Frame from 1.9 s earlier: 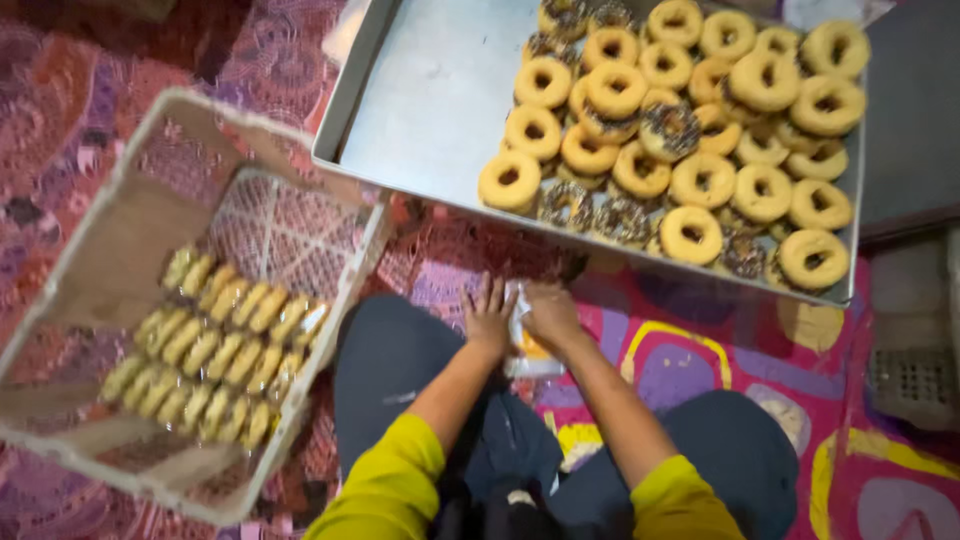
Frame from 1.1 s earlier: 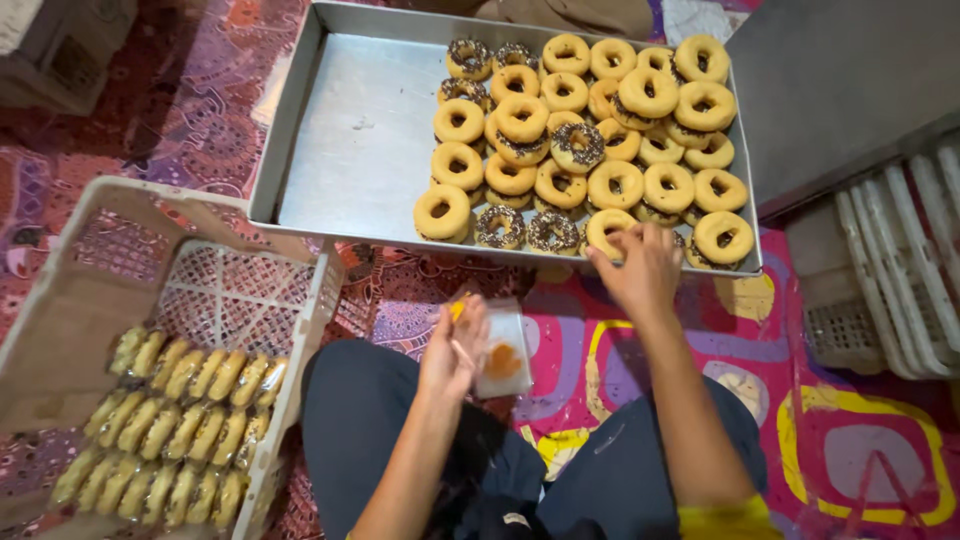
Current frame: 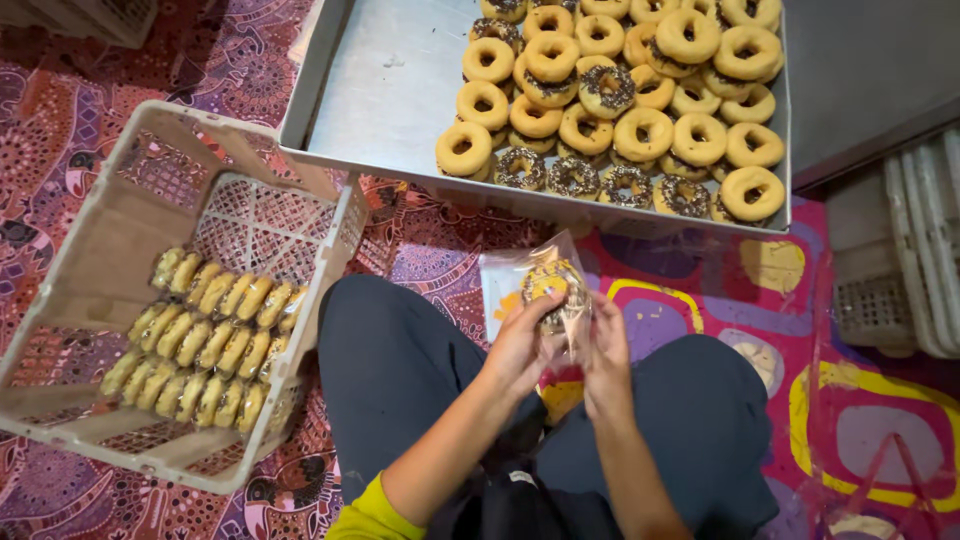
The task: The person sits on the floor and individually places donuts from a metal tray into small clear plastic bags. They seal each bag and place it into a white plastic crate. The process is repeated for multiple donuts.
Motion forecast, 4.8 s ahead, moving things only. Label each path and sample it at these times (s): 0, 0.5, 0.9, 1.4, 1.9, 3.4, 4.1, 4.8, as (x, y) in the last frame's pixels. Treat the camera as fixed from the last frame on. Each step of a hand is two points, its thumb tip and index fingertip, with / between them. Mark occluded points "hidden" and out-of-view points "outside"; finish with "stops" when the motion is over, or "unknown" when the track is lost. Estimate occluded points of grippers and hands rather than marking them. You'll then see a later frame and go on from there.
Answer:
chocolate sprinkle donut: (555, 293) (550, 372) (530, 396) (502, 432) (393, 371) (596, 296) stops
chocolate sprinkle donut: (751, 193) (751, 193) (751, 193) (751, 193) (751, 193) (751, 193) (619, 331) (556, 303)
clear plastic bag with yellow logo: (555, 297) (550, 357) (537, 404) (505, 425) (394, 368) (596, 296) stops
clear plastic bag with yellow logo: hidden hidden hidden hidden hidden (470, 286) (544, 275) (556, 312)
left hand: (551, 294)/(561, 282) (532, 324)/(551, 320) (529, 400)/(539, 388) (465, 370)/(501, 355) (378, 393)/(373, 387) (458, 266)/(482, 271) (519, 247)/(550, 252) (567, 311)/(568, 292)
right hand: (578, 329)/(596, 293) (592, 337)/(586, 310) (628, 349)/(636, 344) (509, 386)/(509, 377) (416, 366)/(420, 369) (599, 284)/(594, 258) (666, 330)/(640, 305) (593, 343)/(633, 297)

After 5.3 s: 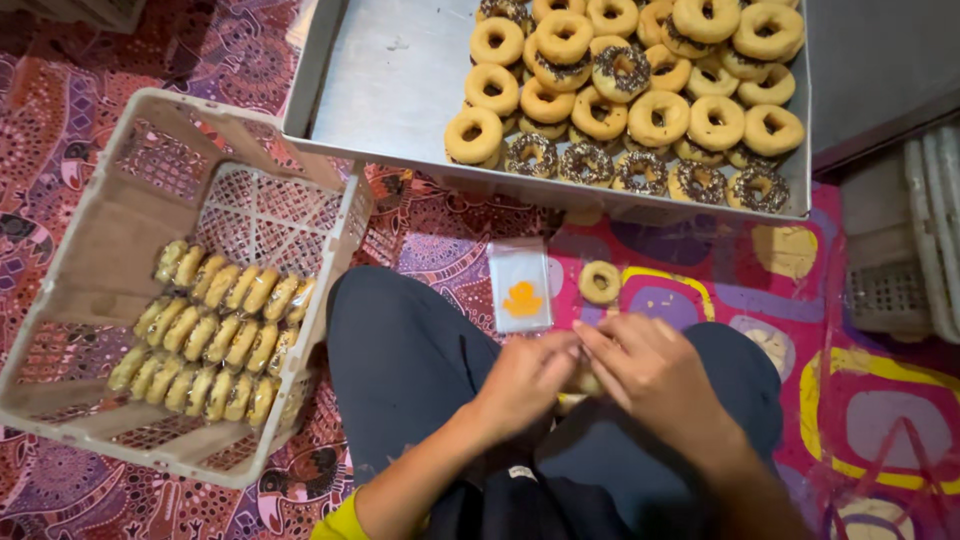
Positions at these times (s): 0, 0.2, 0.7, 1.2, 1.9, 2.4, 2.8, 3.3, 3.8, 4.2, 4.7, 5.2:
chocolate sprinkle donut: (579, 382) (554, 406) (541, 393) (505, 419) (431, 360) (611, 286) stops
chocolate sprinkle donut: (473, 135) (473, 135) (473, 135) (473, 135) (473, 135) (473, 135) (473, 135) (474, 132) (513, 302) (513, 273) (542, 368) (478, 399)
clear plastic bag with yellow logo: (578, 375) (557, 398) (544, 392) (506, 415) (431, 361) (611, 286) stops
clear plastic bag with yellow logo: hidden hidden hidden hidden hidden (522, 292) (515, 291) (414, 236) (480, 245) (517, 285) (540, 349) (479, 393)
left hand: (577, 352)/(584, 353) (556, 371)/(569, 365) (545, 387)/(560, 378) (490, 348)/(513, 342) (418, 368)/(406, 356) (510, 312)/(494, 255) (498, 287)/(478, 235) (398, 231)/(420, 223) (450, 224)/(479, 214) (522, 280)/(539, 267) (532, 325)/(545, 315) (476, 386)/(491, 378)
right hand: (595, 366)/(583, 336) (644, 346)/(648, 343) (670, 364)/(674, 332) (506, 377)/(501, 369) (460, 346)/(463, 330) (563, 270)/(561, 253) (494, 269)/(497, 260) (506, 149)/(483, 130) (548, 290)/(518, 280) (541, 314)/(557, 274) (575, 329)/(564, 309) (627, 389)/(626, 327)

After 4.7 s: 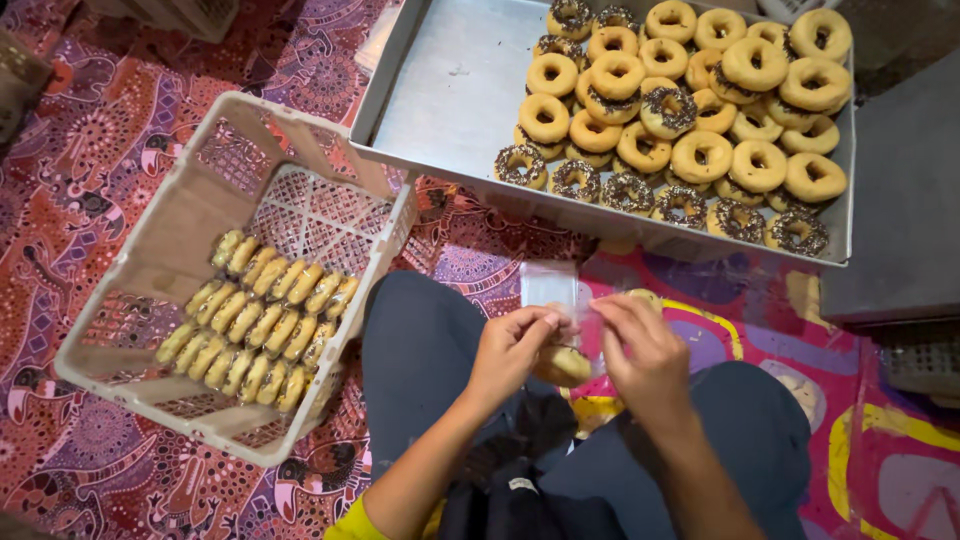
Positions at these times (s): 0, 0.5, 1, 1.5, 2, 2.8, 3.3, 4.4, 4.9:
chocolate sprinkle donut: hidden hidden hidden hidden hidden (326, 242) hidden (344, 255) (344, 255)
chocolate sprinkle donut: (643, 303) (643, 303) (643, 303) (643, 303) (528, 280) (302, 235) hidden (324, 248) (324, 248)
chocolate sprinkle donut: (562, 364) (502, 383) (521, 393) (436, 344) (644, 302) (293, 228) hidden hidden hidden
chocolate sprinkle donut: (667, 112) (667, 112) (667, 112) (667, 112) (667, 112) (667, 112) (667, 112) (667, 112) (654, 127)
clear plastic bag with yellow logo: (562, 345) (502, 377) (520, 386) (435, 343) (645, 301) (287, 228) hidden hidden hidden
clear plastic bag with yellow logo: hidden hidden hidden hidden hidden hidden hidden (506, 285) (486, 244)
left hand: (556, 322)/(568, 315) (501, 369)/(515, 364) (497, 327)/(508, 325) (421, 362)/(416, 351) (629, 304)/(608, 286) (334, 252)/(262, 211) (342, 245)/(313, 217) (475, 260)/(498, 264) (457, 229)/(489, 223)
right hand: (599, 325)/(590, 305) (642, 400)/(645, 338) (534, 348)/(527, 344) (468, 340)/(466, 341) (651, 301)/(656, 296) (608, 328)/(601, 309) (632, 340)/(622, 328) (507, 323)/(508, 292) (612, 143)/(698, 70)

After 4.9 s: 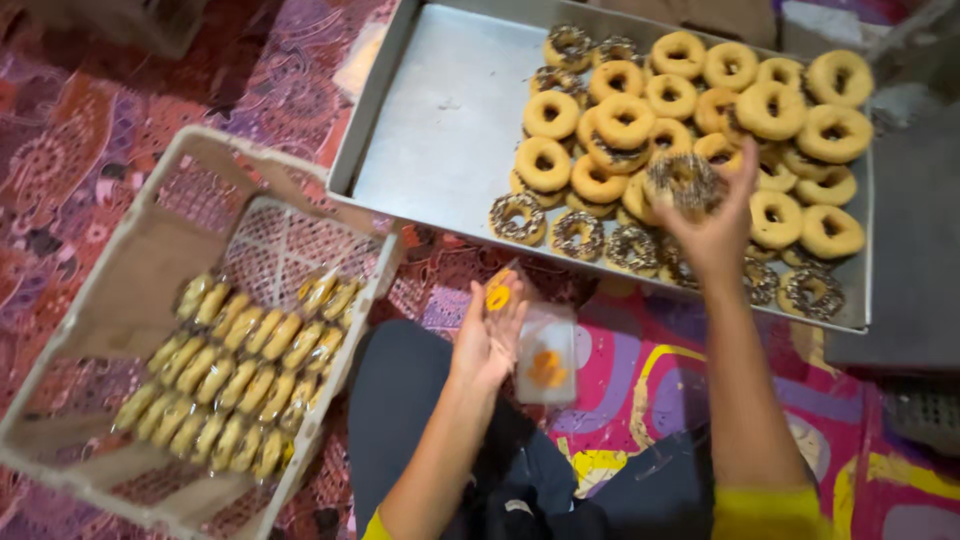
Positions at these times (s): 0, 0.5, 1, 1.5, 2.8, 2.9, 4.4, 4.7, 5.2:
chocolate sprinkle donut: (684, 185) (574, 373) (565, 396) outside (428, 417) (442, 413) (637, 368) stops
chocolate sprinkle donut: (624, 120) (624, 120) (624, 120) hidden hidden hidden (614, 125) (633, 120) (628, 419)
clear plastic bag with yellow logo: (501, 305) (550, 373) (558, 423) outside (427, 420) (441, 415) (637, 368) stops
clear plastic bag with yellow logo: hidden hidden hidden hidden hidden hidden (398, 380) (550, 502) (603, 363)
left hand: (470, 288)/(504, 280) (542, 353)/(545, 336) (556, 417)/(537, 394) outside (407, 456)/(401, 447) (431, 453)/(423, 431) (363, 313)/(384, 321) (439, 364)/(472, 377) (575, 327)/(619, 320)
right hand: (645, 212)/(745, 144) (572, 434)/(652, 363) (588, 498)/(612, 473) outside (460, 419)/(459, 428) (480, 418)/(483, 407) (593, 146)/(617, 119) (624, 142)/(637, 133) (688, 440)/(648, 404)

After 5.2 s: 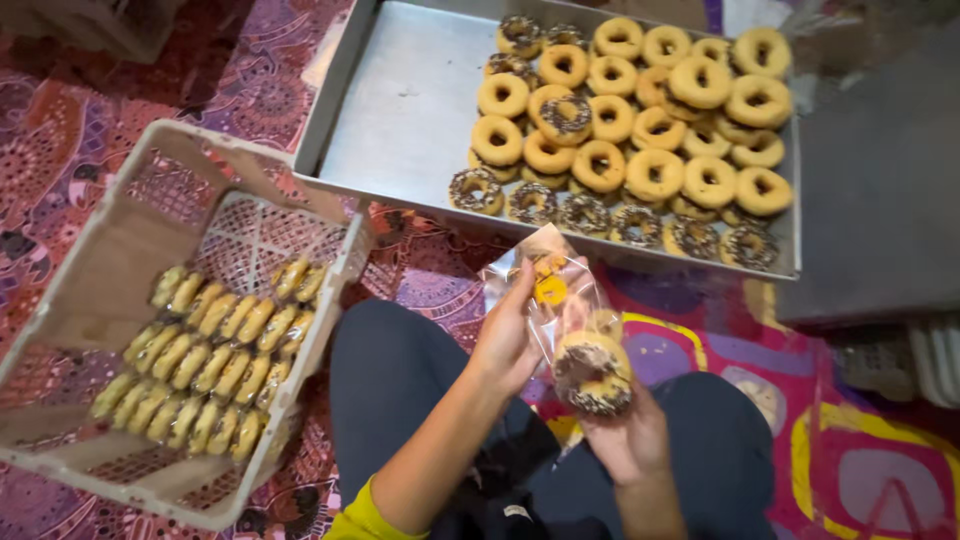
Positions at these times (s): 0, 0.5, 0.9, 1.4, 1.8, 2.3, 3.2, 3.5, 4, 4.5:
chocolate sprinkle donut: (593, 374) (607, 402) (596, 370) (618, 440) (588, 472) (538, 511) (415, 392) (595, 321) (616, 333) (616, 333)
clear plastic bag with yellow logo: (552, 297) (588, 358) (596, 371) (612, 424) (592, 454) (538, 507) (414, 390) (595, 321) (616, 333) (616, 333)
clear plastic bag with yellow logo: hidden hidden hidden hidden hidden hidden hidden (506, 332) (507, 340) (438, 293)
left hand: (524, 264)/(564, 258) (593, 347)/(586, 280) (590, 344)/(598, 322) (553, 373)/(563, 367) (576, 392)/(594, 386) (555, 471)/(566, 469) (403, 424)/(398, 405) (492, 356)/(483, 322) (490, 355)/(483, 296) (413, 275)/(438, 268)
right hand: (636, 367)/(602, 343) (638, 385)/(614, 355) (618, 386)/(645, 333) (617, 387)/(616, 371) (609, 421)/(607, 395) (587, 454)/(580, 384) (449, 396)/(453, 376) (598, 330)/(616, 321) (488, 322)/(491, 315) (510, 270)/(515, 247)

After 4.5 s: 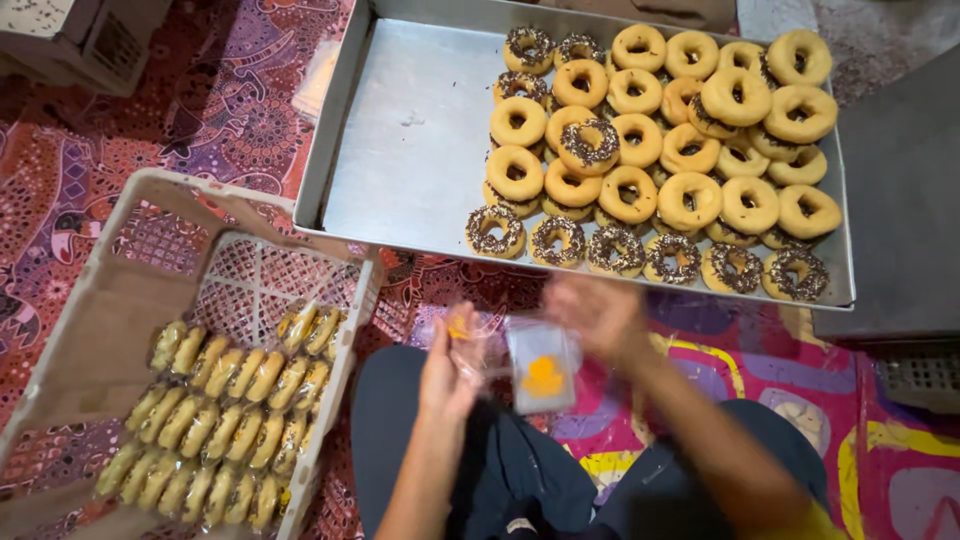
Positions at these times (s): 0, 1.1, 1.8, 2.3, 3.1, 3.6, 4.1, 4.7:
chocolate sprinkle donut: (669, 377) (669, 377) (669, 377) (669, 377) (669, 377) (634, 372) (603, 368) (268, 333)
chocolate sprinkle donut: (588, 143) (610, 415) (628, 493) outside (458, 432) (635, 365) (622, 382) (256, 319)
clear plastic bag with yellow logo: (470, 339) (596, 413) (645, 502) outside (457, 430) (636, 366) (622, 384) (256, 319)
left hand: (441, 320)/(467, 309) (596, 386)/(571, 337) (618, 456)/(632, 444) outside (436, 463)/(434, 458) (607, 381)/(597, 365) (620, 399)/(562, 349) (288, 329)/(218, 296)
right hand: (550, 319)/(555, 296) (624, 464)/(718, 395) (677, 478)/(673, 452) (714, 511)/(717, 455) (497, 430)/(492, 425) (640, 375)/(644, 362) (646, 398)/(643, 363) (621, 411)/(610, 385)

